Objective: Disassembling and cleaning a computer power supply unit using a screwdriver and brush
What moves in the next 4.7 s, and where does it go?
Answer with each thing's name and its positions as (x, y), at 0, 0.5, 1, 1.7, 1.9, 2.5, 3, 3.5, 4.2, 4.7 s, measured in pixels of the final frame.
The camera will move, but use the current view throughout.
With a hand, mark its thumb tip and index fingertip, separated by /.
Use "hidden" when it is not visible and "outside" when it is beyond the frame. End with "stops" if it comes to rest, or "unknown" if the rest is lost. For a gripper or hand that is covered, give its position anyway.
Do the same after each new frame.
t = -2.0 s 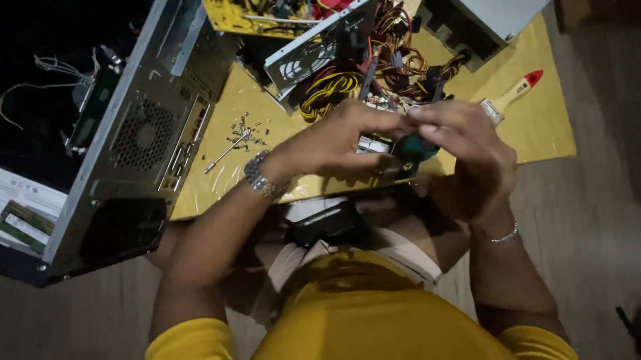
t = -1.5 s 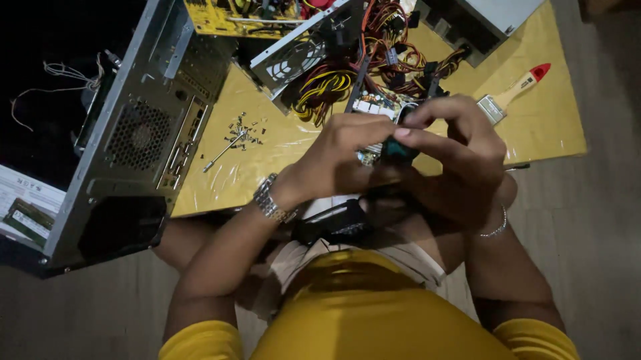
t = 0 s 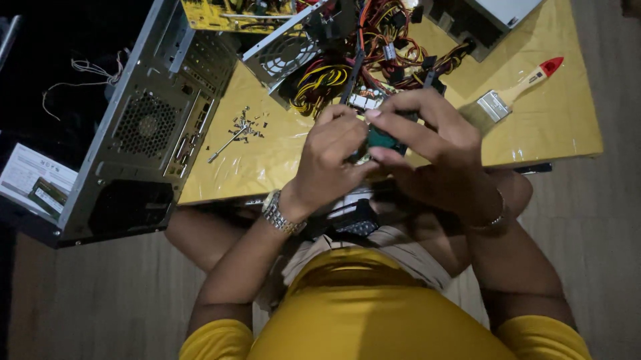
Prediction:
green-handled screwdriver: (382, 141) (410, 137) (424, 143) (489, 162) (463, 161) (473, 157) (403, 171) (332, 143) (338, 134) (321, 135)
open black power supply unit: (379, 115) (379, 123) (383, 120) (376, 127) (376, 127) (376, 127) (376, 127) (372, 122) (366, 122) (361, 127)
left hand: (385, 148)/(369, 141) (366, 169)/(360, 159) (371, 162)/(368, 157) (282, 141)/(277, 140) (256, 138)/(254, 138) (289, 160)/(281, 138) (312, 158)/(308, 128) (304, 161)/(305, 133) stops
right hand: (371, 151)/(372, 117) (402, 143)/(421, 111) (418, 140)/(451, 116) (523, 159)/(548, 141) (502, 159)/(527, 143) (525, 155)/(534, 144) (437, 179)/(479, 156) (351, 139)/(346, 124) (329, 126)/(343, 109) (310, 136)/(311, 106)

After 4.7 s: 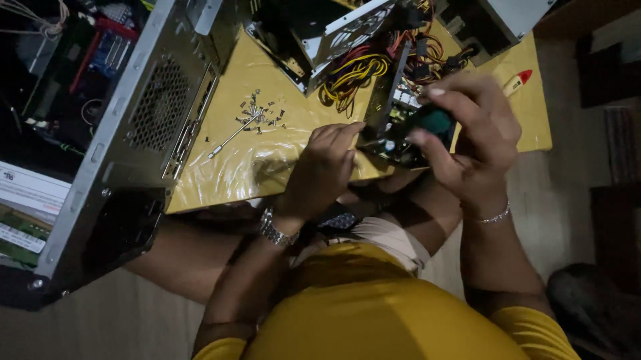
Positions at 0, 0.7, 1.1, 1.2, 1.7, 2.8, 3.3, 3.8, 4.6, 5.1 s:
green-handled screwdriver: (431, 126) (440, 104) (446, 120) (448, 115) (449, 116) (460, 116) (450, 126) (453, 122) (467, 119) (461, 112)
open black power supply unit: (403, 118) (414, 135) (418, 139) (419, 141) (417, 143) (424, 139) (430, 137) (435, 135) (439, 135) (442, 114)
left hand: (351, 154)/(362, 124) (412, 136)/(432, 108) (420, 141)/(419, 123) (419, 142)/(421, 122) (420, 142)/(420, 115) (417, 136)/(409, 115) (422, 147)/(408, 114) (428, 144)/(412, 112) (432, 148)/(436, 109) (410, 158)/(434, 101)
right hand: (407, 126)/(429, 92) (438, 120)/(445, 66) (424, 128)/(449, 85) (434, 133)/(451, 87) (436, 126)/(452, 81) (441, 131)/(465, 82) (432, 149)/(452, 98) (427, 137)/(455, 93) (469, 123)/(465, 92) (455, 132)/(484, 95)

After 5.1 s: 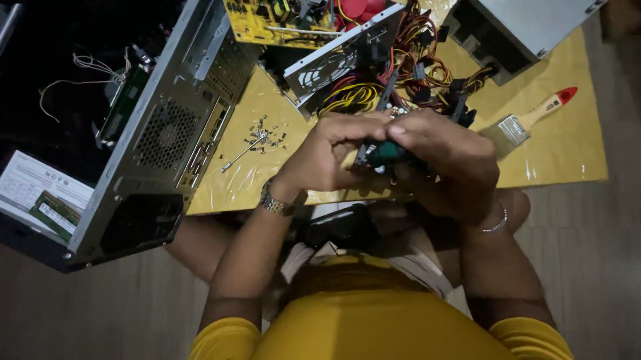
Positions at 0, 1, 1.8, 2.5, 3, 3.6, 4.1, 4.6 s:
green-handled screwdriver: (385, 153) (389, 152) (377, 156) (380, 151) (406, 146) (545, 109) (514, 107) (469, 114)
open black power supply unit: (393, 150) (422, 148) (422, 148) (422, 148) (422, 148) (422, 148) (430, 145) (427, 153)
left hand: (373, 187)/(387, 138) (355, 183)/(341, 152) (373, 179)/(356, 169) (373, 177)/(365, 174) (378, 180)/(365, 176) (312, 150)/(304, 136) (402, 178)/(405, 147) (403, 177)/(397, 159)
right hand: (388, 169)/(395, 141) (391, 170)/(403, 128) (386, 181)/(386, 144) (412, 162)/(389, 140) (429, 163)/(439, 129) (595, 121)/(624, 96) (559, 116)/(586, 128) (471, 136)/(498, 132)

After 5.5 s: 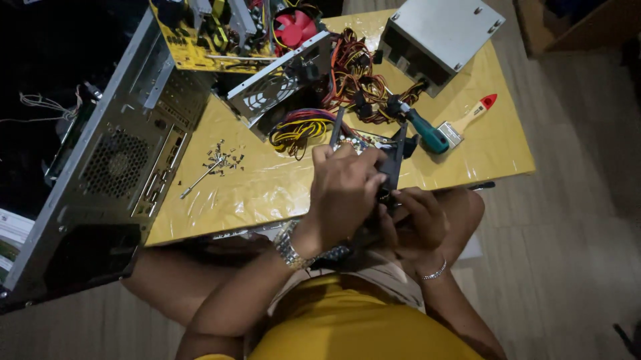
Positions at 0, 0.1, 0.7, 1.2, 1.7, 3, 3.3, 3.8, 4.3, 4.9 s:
open black power supply unit: (373, 165) (375, 165) (362, 176) (372, 163) stops
red-bladed cooling fan: (386, 170) (383, 168) (364, 110) (403, 124) (395, 122) (402, 119) (400, 124) (392, 124) (388, 113) (372, 102)
red-bladed cooling fan: (294, 29) (294, 29) (294, 29) (294, 29) (294, 29) (294, 29) (299, 39) (329, 31) (350, 51) (352, 32)
open silver power supply with yellow circuit board: (245, 55) (245, 55) (245, 55) (245, 55) (245, 55) (245, 55) (245, 55) (261, 44) (260, 47) (264, 29)
left hand: (383, 179)/(382, 162) (380, 179)/(380, 160) (355, 106)/(345, 96) (389, 110)/(398, 90) (403, 84)/(421, 96) (388, 159)/(424, 85) (385, 163)/(423, 89) (376, 163)/(412, 89) (377, 154)/(408, 79) (363, 142)/(378, 76)
right hand: (379, 204)/(393, 191) (381, 203)/(391, 194) (386, 201)/(392, 197) (387, 158)/(432, 102) (391, 132)/(412, 92) (354, 34)/(342, 26) (324, 29)/(329, 36) (351, 38)/(350, 36) (377, 57)/(360, 27) (380, 39)/(363, 14)

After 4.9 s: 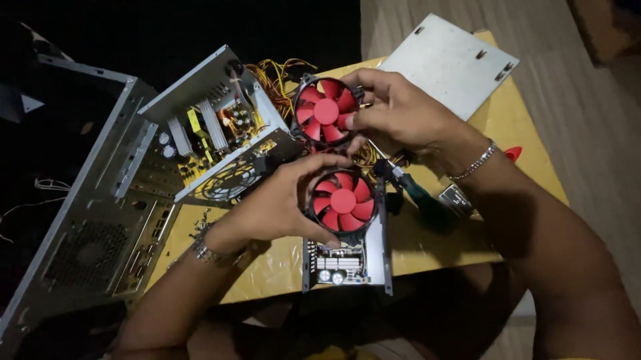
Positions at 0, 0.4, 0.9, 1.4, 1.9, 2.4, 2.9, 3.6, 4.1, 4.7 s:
red-bladed cooling fan: (343, 201) (357, 209) (351, 206) (340, 204) (348, 199) (354, 204) (347, 212) (354, 193) stops
red-bladed cooling fan: (325, 111) (339, 119) (339, 113) (343, 115) (342, 132) (343, 138) (331, 144) (338, 127) (336, 133) (335, 132)
wooden paintbrush with red tip: (473, 186) (473, 186) (473, 186) (473, 186) (473, 186) (473, 186) (481, 198) (380, 83) (358, 124) (332, 146)
left hand: (334, 250)/(350, 167) (335, 243)/(350, 167) (327, 236)/(356, 191) (332, 206)/(335, 173) (342, 204)/(337, 129) (347, 212)/(335, 136) (349, 211)/(337, 141) (342, 193)/(351, 150) (344, 195)/(351, 156) (343, 191)/(354, 158)
right hand: (351, 124)/(331, 96) (369, 126)/(339, 98) (368, 116)/(342, 93) (370, 112)/(351, 93) (400, 124)/(410, 126) (504, 179)/(536, 144) (469, 217)/(488, 187) (352, 112)/(369, 68) (350, 115)/(353, 104) (332, 132)/(338, 111)

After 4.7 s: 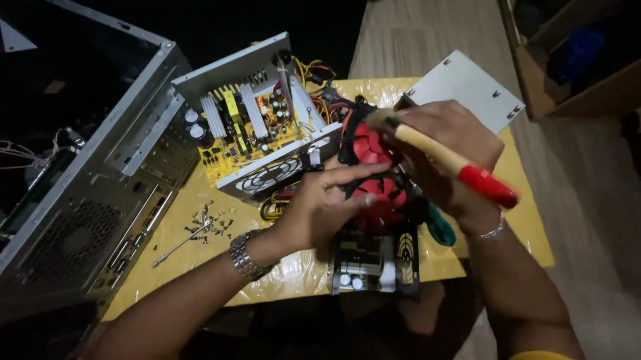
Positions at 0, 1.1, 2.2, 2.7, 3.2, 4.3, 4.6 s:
red-bladed cooling fan: (381, 202) (383, 202) (367, 213) (368, 217) (359, 219) (360, 216) (356, 223)
wooden paintbrush with red tip: (443, 156) (464, 173) outside (328, 359) outside (380, 296) (365, 308)
left hand: (370, 201)/(383, 171) (374, 198)/(383, 171) (358, 187)/(369, 167) (356, 187)/(370, 177) (355, 183)/(369, 169) (354, 185)/(370, 171) (354, 189)/(371, 175)
right hand: (391, 142)/(390, 123) (398, 160)/(381, 150) (374, 239)/(389, 220) (378, 221)/(392, 205) (379, 236)/(378, 215) (403, 256)/(407, 225) (394, 241)/(399, 219)

